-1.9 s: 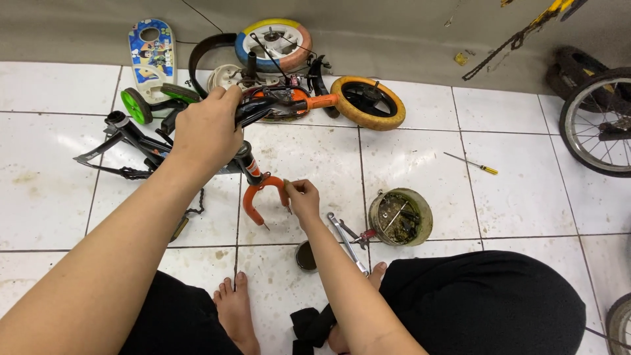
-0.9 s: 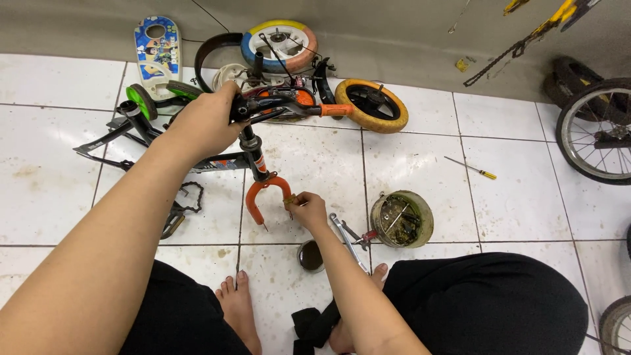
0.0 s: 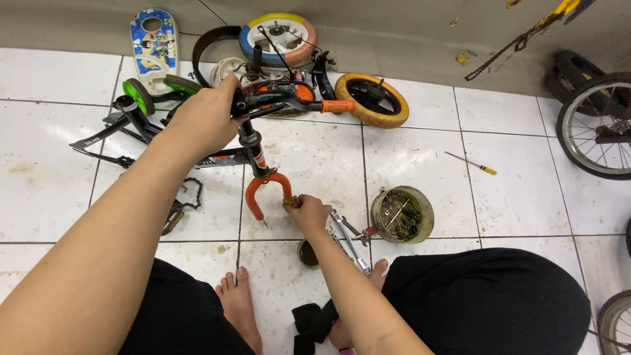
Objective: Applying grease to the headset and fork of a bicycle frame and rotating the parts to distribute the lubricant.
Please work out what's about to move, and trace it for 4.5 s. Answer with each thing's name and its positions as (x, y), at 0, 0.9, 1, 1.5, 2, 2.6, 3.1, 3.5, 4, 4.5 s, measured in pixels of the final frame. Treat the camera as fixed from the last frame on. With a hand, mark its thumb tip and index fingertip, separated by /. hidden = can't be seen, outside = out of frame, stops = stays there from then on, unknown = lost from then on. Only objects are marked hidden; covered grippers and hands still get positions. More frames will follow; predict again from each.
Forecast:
small greasy yellow-brown sponge: (292, 203) (289, 212) (289, 211) (291, 215) (290, 214) (289, 221) (293, 219) (282, 213) stops
left hand: (237, 119)/(235, 97) (240, 118)/(237, 94) (241, 117)/(237, 94) (242, 119)/(238, 94) (243, 121)/(236, 97) (239, 119)/(233, 94) (232, 117)/(240, 81) (233, 114)/(235, 80) (238, 115)/(237, 91) (235, 115)/(233, 92)
right hand: (286, 207)/(293, 209) (285, 216)/(291, 215) (286, 216)/(290, 215) (295, 221)/(295, 215) (285, 222)/(290, 216) (289, 228)/(289, 223) (291, 226)/(293, 221) (277, 215)/(287, 217) (291, 218)/(293, 214) (284, 220)/(290, 217)

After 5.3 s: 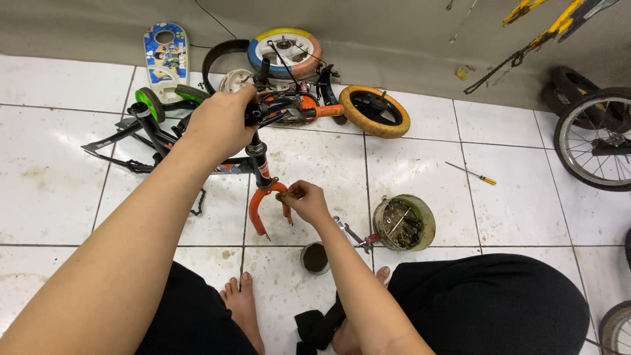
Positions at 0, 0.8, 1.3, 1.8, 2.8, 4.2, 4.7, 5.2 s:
small greasy yellow-brown sponge: (283, 196) (288, 216) (268, 225) (266, 214) (266, 215) (264, 222) (276, 214) (280, 198)
left hand: (249, 127)/(253, 103) (251, 126)/(253, 100) (252, 127)/(253, 103) (253, 127)/(253, 102) (253, 126)/(253, 103) (252, 129)/(252, 104) (264, 135)/(250, 104) (265, 115)/(251, 95)
right hand: (283, 199)/(287, 195) (287, 220)/(289, 217) (264, 227)/(265, 221) (258, 214)/(261, 209) (267, 214)/(270, 209) (261, 224)/(262, 220) (275, 209)/(269, 211) (276, 206)/(281, 202)

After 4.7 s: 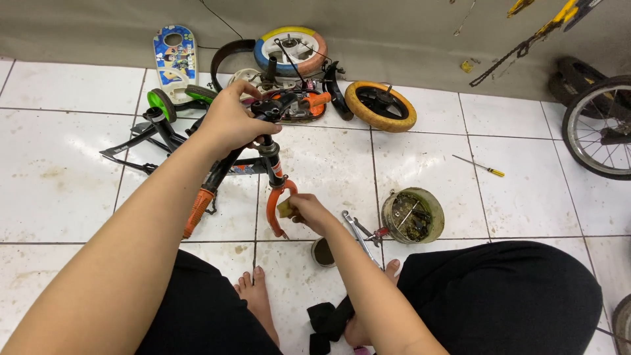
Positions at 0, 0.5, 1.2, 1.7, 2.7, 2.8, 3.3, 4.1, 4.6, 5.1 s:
small greasy yellow-brown sponge: (286, 209) (289, 193) (299, 204) (293, 203) (277, 206) (279, 214) (277, 230) (295, 186) stops
left hand: (275, 130)/(261, 101) (276, 110)/(261, 92) (275, 122)/(267, 93) (277, 117)/(259, 89) (274, 132)/(266, 105) (275, 135)/(265, 107) stops
right hand: (286, 204)/(280, 206) (286, 201)/(291, 198) (298, 209)/(298, 206) (292, 208)/(289, 202) (276, 206)/(275, 201) (278, 214)/(275, 208) (277, 234)/(277, 232) (293, 189)/(293, 183) (297, 190)/(299, 183) (296, 193)/(302, 186)

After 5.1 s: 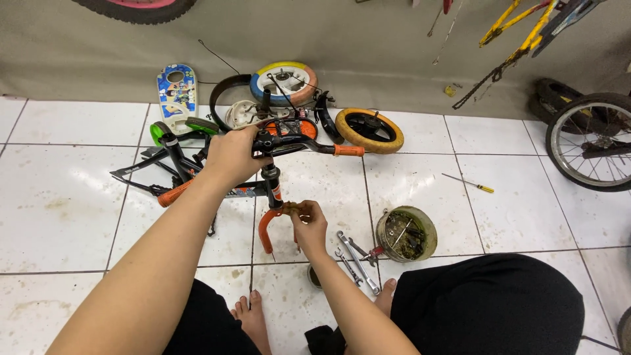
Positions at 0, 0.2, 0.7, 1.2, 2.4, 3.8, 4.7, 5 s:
small greasy yellow-brown sponge: (291, 208) (291, 207) (290, 202) (288, 216) (283, 216) (290, 218) (298, 226) (298, 223)
right hand: (291, 213)/(296, 207) (291, 209)/(298, 201) (288, 203)/(289, 201) (289, 218)/(289, 218) (287, 219)/(287, 217) (293, 222)/(291, 220) (295, 227)/(299, 227) (297, 224)/(298, 223)

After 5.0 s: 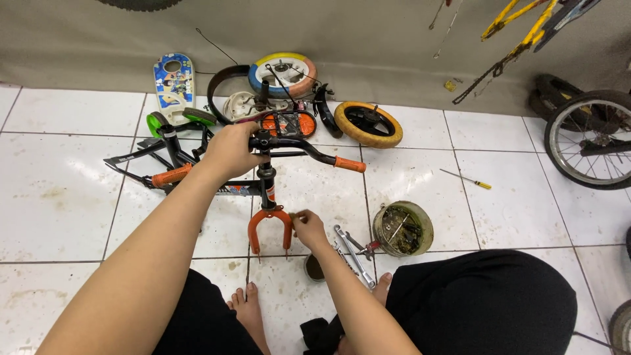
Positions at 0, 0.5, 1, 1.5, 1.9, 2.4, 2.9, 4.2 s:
black children's bicycle frame with orange fork and handlebar: (266, 184) (266, 161) (271, 160) (267, 164) (264, 165) (260, 172) (263, 178) (258, 165)
small greasy yellow-brown sponge: (295, 217) (298, 191) (293, 182) (282, 177) (291, 185) (294, 194) (298, 200) (298, 185)
left hand: (267, 158)/(259, 136) (257, 135)/(243, 122) (263, 144)/(252, 132) (261, 125)/(251, 152) (269, 136)/(253, 143) (260, 140)/(253, 145) (266, 163)/(247, 154) (246, 151)/(253, 133)
right hand: (293, 218)/(295, 216) (299, 197)/(302, 193) (294, 183)/(292, 177) (280, 177)/(279, 173) (293, 185)/(288, 180) (296, 190)/(297, 191) (297, 198)/(297, 197) (303, 183)/(301, 184)

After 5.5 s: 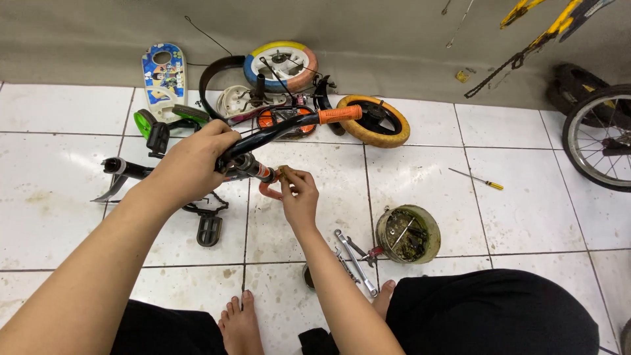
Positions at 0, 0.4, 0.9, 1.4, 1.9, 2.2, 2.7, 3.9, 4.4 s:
small greasy yellow-brown sponge: (286, 174) (304, 178) (296, 171) (307, 183) (299, 171) (315, 186) (300, 172) (291, 169) (299, 173)
left hand: (227, 170)/(242, 144) (221, 170)/(239, 145) (218, 173)/(240, 148) (215, 174)/(237, 151) (215, 175)/(237, 152) (216, 173)/(238, 150) (217, 178)/(238, 149) (213, 177)/(238, 150) (211, 175)/(238, 146)
right hand: (282, 178)/(285, 166) (307, 183)/(308, 177) (301, 176)/(299, 167) (309, 191)/(309, 182) (302, 175)/(302, 172) (312, 188)/(314, 185) (299, 174)/(300, 174) (300, 170)/(299, 165) (302, 176)/(299, 172)

